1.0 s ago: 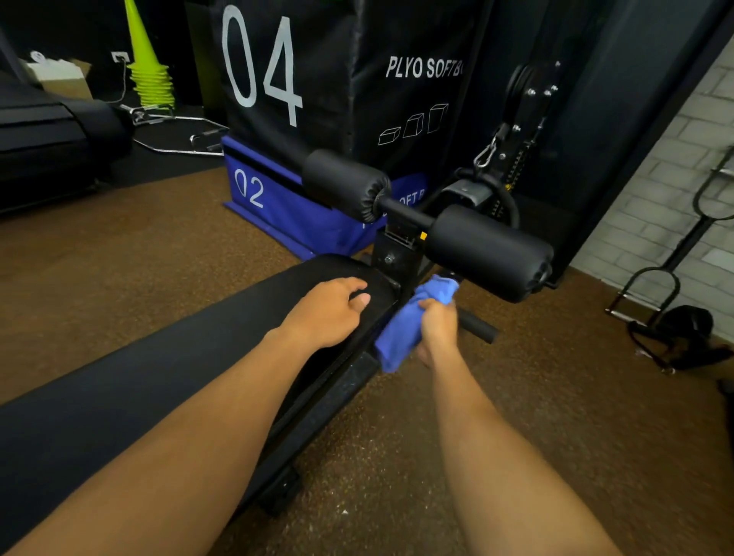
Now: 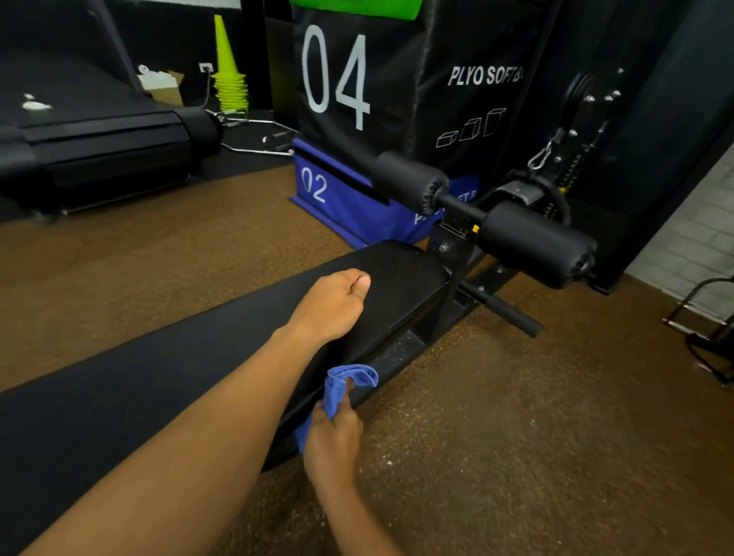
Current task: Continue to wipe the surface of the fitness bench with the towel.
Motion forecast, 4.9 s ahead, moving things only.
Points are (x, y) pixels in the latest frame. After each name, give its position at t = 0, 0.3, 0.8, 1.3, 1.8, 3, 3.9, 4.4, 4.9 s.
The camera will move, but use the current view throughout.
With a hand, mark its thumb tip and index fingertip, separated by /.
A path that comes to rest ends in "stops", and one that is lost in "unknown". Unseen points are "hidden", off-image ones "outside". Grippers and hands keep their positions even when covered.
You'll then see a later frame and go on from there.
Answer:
blue towel: (339, 387) (304, 415) (242, 459) outside outside outside (33, 471) (162, 445) (293, 444)
left hand: (364, 277)/(369, 278) (323, 306)/(331, 310) (221, 364)/(236, 362) outside outside outside (19, 427)/outside (141, 403)/(152, 422) (271, 382)/(277, 387)
right hand: (325, 405)/(313, 406) (288, 433)/(290, 418) (209, 498)/(230, 461) outside outside outside outside (173, 418)/(143, 359) (312, 398)/(275, 359)

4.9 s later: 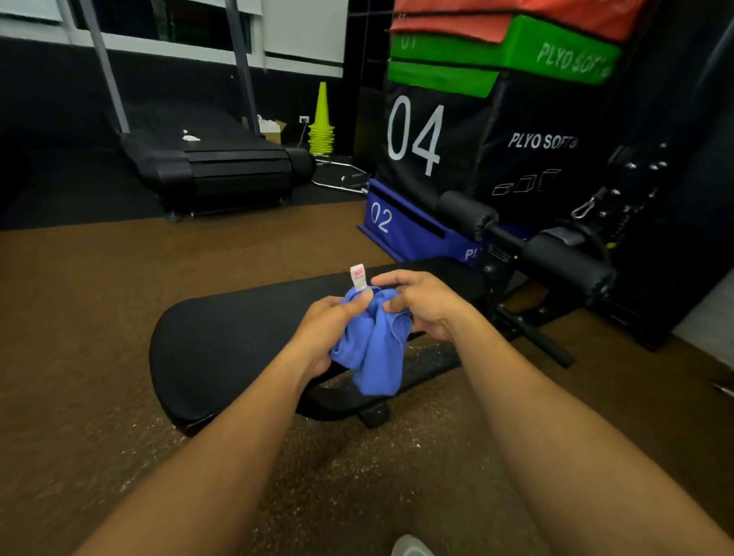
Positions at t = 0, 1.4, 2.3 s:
blue towel: (374, 340) (515, 305) (566, 266)
left hand: (369, 297)/(368, 308) (523, 265)/(517, 276) (551, 223)/(553, 221)
right hand: (390, 313)/(371, 288) (562, 309)/(563, 308) (623, 247)/(627, 248)

